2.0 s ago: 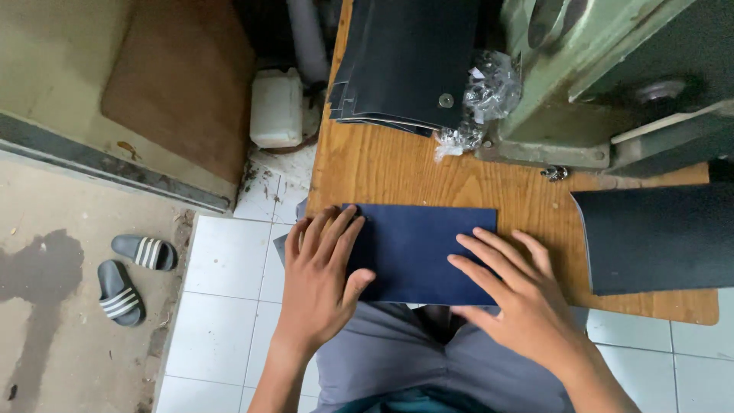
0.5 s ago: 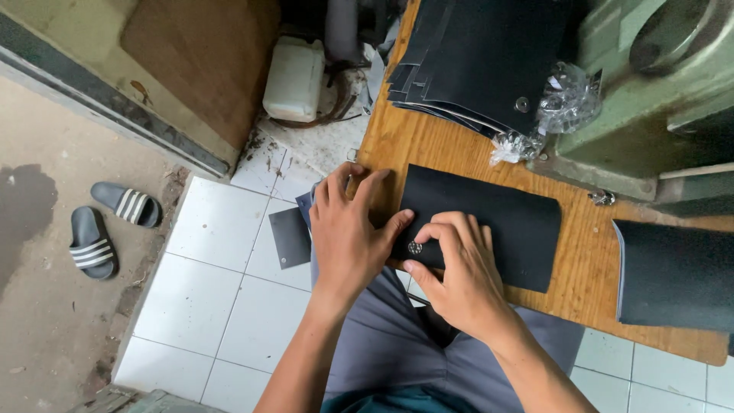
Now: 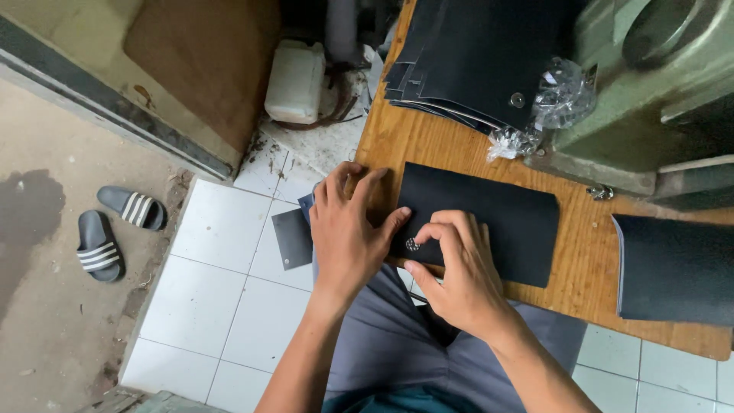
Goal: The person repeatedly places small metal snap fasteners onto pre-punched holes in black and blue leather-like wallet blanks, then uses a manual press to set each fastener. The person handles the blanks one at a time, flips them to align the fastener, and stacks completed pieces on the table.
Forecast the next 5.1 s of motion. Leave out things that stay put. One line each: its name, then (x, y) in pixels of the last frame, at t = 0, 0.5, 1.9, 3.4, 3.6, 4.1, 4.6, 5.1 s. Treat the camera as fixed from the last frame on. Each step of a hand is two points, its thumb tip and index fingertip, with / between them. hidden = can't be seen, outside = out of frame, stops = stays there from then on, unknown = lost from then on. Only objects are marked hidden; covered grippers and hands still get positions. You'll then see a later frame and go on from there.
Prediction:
black and blue leather wallet blank: (479, 224) (481, 225) (477, 224) (501, 248) (504, 246) (487, 236) (494, 250) (477, 249)
left hand: (410, 211)/(384, 172) (410, 212)/(386, 174) (407, 248)/(344, 200) (444, 258)/(444, 257) (445, 265)/(453, 258) (418, 261)/(430, 252) (415, 249)/(417, 242) (416, 201)/(402, 168)
right hand: (404, 265)/(416, 240) (404, 268)/(411, 237) (425, 242)/(442, 236) (466, 268)/(461, 248) (463, 265)/(463, 264) (503, 271)/(494, 258) (573, 295)/(577, 275) (664, 230)/(667, 219)

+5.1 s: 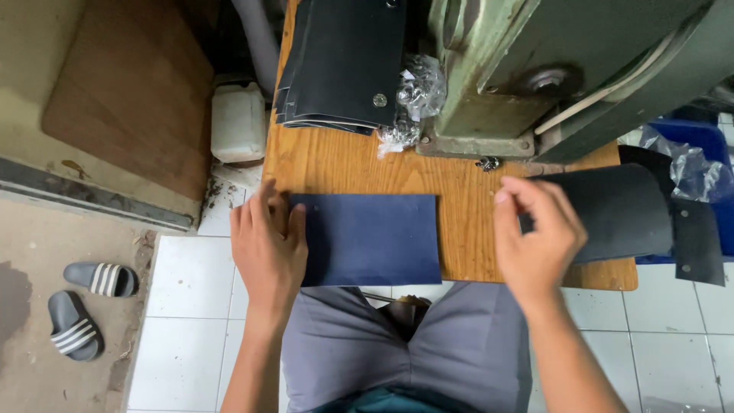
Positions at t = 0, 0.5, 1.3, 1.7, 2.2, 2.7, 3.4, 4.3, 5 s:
black and blue leather wallet blank: (365, 240) (374, 232) (353, 236) (377, 230) (366, 232) (372, 219) (384, 229) (355, 239) (374, 267)
metal snap fastener: hidden hidden (474, 190) (498, 205) (450, 222) (442, 214) (453, 209) (461, 197) (427, 188)
small clump of metal snap parts: (489, 164) (485, 164) (469, 185) (399, 170) stops
left hand: (302, 209)/(275, 183) (351, 220)/(338, 194) (461, 201)/(462, 185) (403, 220)/(384, 169) (393, 210)/(384, 180) (395, 194)/(385, 166) (390, 163)/(397, 186) (355, 160)/(373, 169) (314, 180)/(354, 192)
right hand: (506, 188)/(502, 178) (484, 168)/(488, 159) (480, 190)/(480, 187) (508, 211)/(504, 197) (459, 219)/(443, 217) (449, 211)/(437, 204) (459, 215)/(458, 203) (461, 206)/(468, 184) (433, 199)/(435, 186)

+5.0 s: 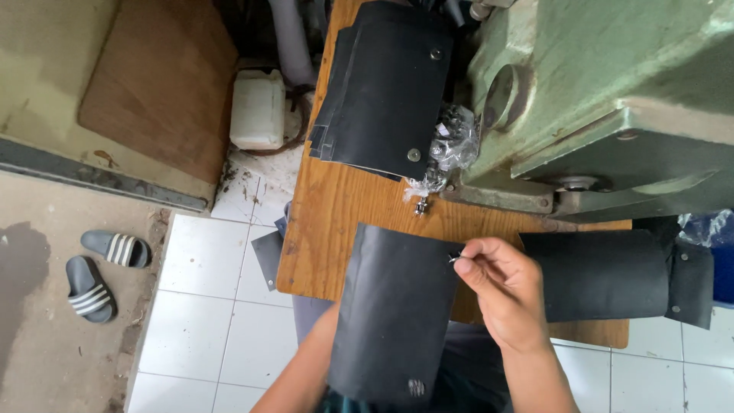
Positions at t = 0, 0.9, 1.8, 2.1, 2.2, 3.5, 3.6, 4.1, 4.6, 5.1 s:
black and blue leather wallet blank: (396, 315) (388, 320) (377, 324) (381, 326) (380, 328) (379, 333) (379, 333) (378, 333) (390, 327) (382, 329)
metal snap fastener: (455, 257) (436, 290) (431, 300) (435, 304) (437, 306) (437, 304) (438, 304) (432, 300) (440, 289) (431, 281)
left hand: (347, 230)/(380, 235) (382, 287)/(381, 277) (377, 305)/(354, 316) (378, 312)/(364, 316) (379, 313)/(363, 317) (378, 320)/(369, 320) (378, 319)/(368, 322) (380, 319)/(365, 326) (379, 314)/(377, 309) (383, 306)/(383, 301)
right hand: (460, 269)/(463, 256) (442, 304)/(446, 295) (435, 308)/(440, 297) (439, 314)/(438, 268) (441, 316)/(438, 278) (441, 311)/(433, 287) (441, 314)/(434, 288) (432, 311)/(430, 287) (445, 296)/(436, 253) (435, 286)/(439, 270)

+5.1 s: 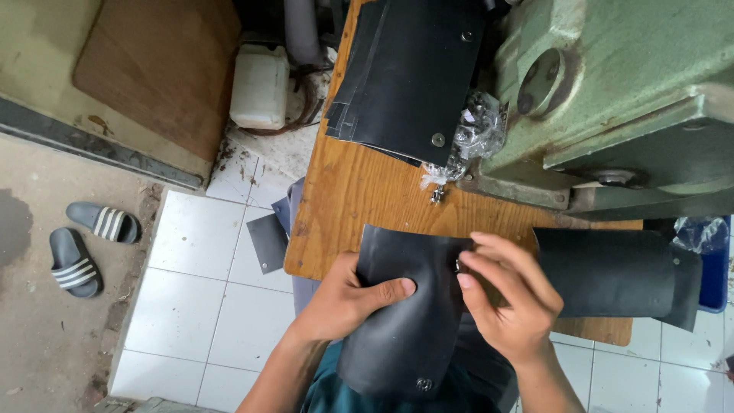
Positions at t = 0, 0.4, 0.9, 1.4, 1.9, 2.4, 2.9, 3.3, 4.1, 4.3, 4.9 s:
black and blue leather wallet blank: (406, 312) (404, 318) (410, 322) (409, 323) (413, 312) (371, 258) (355, 234) stops
metal snap fastener: (459, 266) (458, 272) (465, 281) (472, 264) (479, 247) (483, 223) (447, 249) (436, 262) (419, 268) stops
left hand: (408, 289)/(407, 284) (408, 297)/(406, 293) (416, 304)/(408, 302) (417, 304)/(400, 307) (413, 285)/(413, 274) (378, 223)/(347, 193) (439, 262)/(444, 238) (427, 275)/(436, 247) (409, 272)/(421, 258) (408, 272)/(420, 259) (410, 270)/(410, 271)
right hand: (462, 272)/(468, 255) (458, 281)/(462, 268) (462, 286)/(464, 249) (461, 278)/(459, 249) (478, 253)/(470, 228) (491, 227)/(471, 220) (455, 260)/(439, 247) (438, 270)/(445, 257) (426, 271)/(426, 257) (424, 272)/(426, 259) (432, 275)/(421, 269)

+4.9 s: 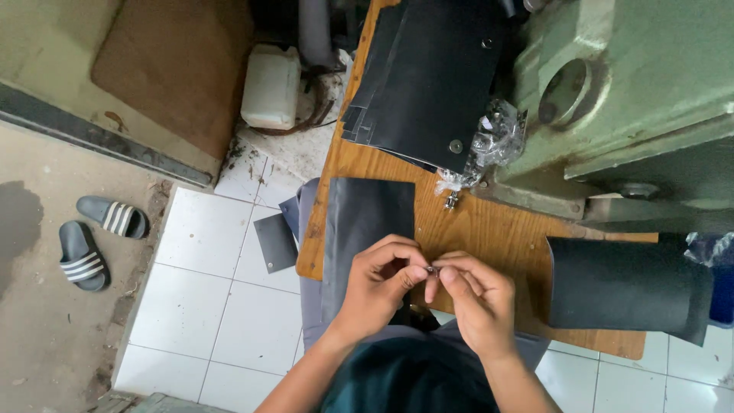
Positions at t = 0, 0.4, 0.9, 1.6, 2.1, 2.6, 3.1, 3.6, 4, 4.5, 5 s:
black and blue leather wallet blank: (367, 235) (367, 235) (373, 246) (367, 303) (371, 324) (379, 326) (382, 330) (379, 326) (380, 313) (392, 288) (419, 252)
metal snap fastener: (432, 271) (422, 294) (427, 247) (424, 264) (418, 278) (423, 278) (429, 279) (423, 276) (417, 266) hidden hidden
left hand: (425, 271)/(424, 272) (415, 292)/(422, 289) (388, 214)/(363, 157) (375, 240)/(374, 247) (380, 259)/(388, 261) (386, 263)/(396, 266) (393, 270)/(405, 267) (394, 278)/(403, 267) (390, 269)/(395, 259) (398, 320)/(396, 310) (340, 246)/(347, 232)
right hand: (446, 277)/(435, 270) (429, 299)/(421, 281) (430, 250)/(423, 235) (432, 271)/(432, 259) (421, 284)/(424, 284) (427, 286)/(428, 281) (435, 289)/(439, 283) (428, 285)/(425, 264) (419, 274)/(415, 252) (426, 319)/(441, 314) (376, 270)/(373, 275)

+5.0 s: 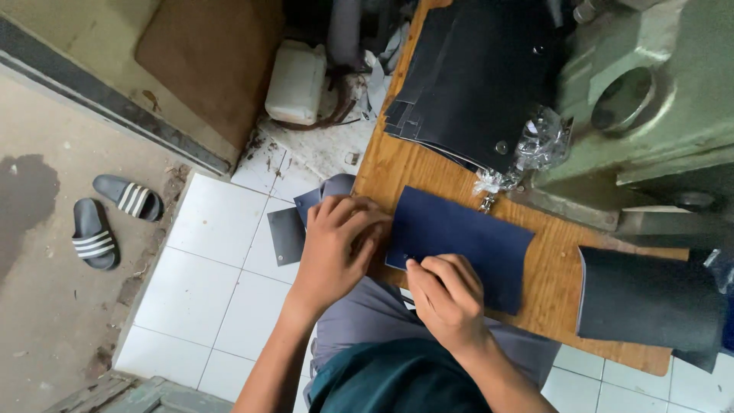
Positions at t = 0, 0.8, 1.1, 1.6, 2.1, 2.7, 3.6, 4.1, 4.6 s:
black and blue leather wallet blank: (461, 247) (463, 232) (461, 230) (460, 229) (456, 235) (456, 235) (444, 246) (394, 218) (397, 213)
left hand: (379, 235)/(388, 222) (394, 245)/(396, 221) (392, 242)/(397, 220) (394, 242)/(399, 219) (398, 250)/(400, 205) (397, 250)/(398, 205) (348, 227)/(332, 199) (336, 228)/(334, 235) (334, 224)/(333, 239)
right hand: (413, 261)/(411, 266) (406, 247)/(420, 263) (410, 247)/(427, 261) (423, 253)/(437, 261) (406, 231)/(410, 234) (401, 234)/(427, 237) (396, 265)/(397, 266) (341, 239)/(345, 241) (346, 228)/(358, 219)

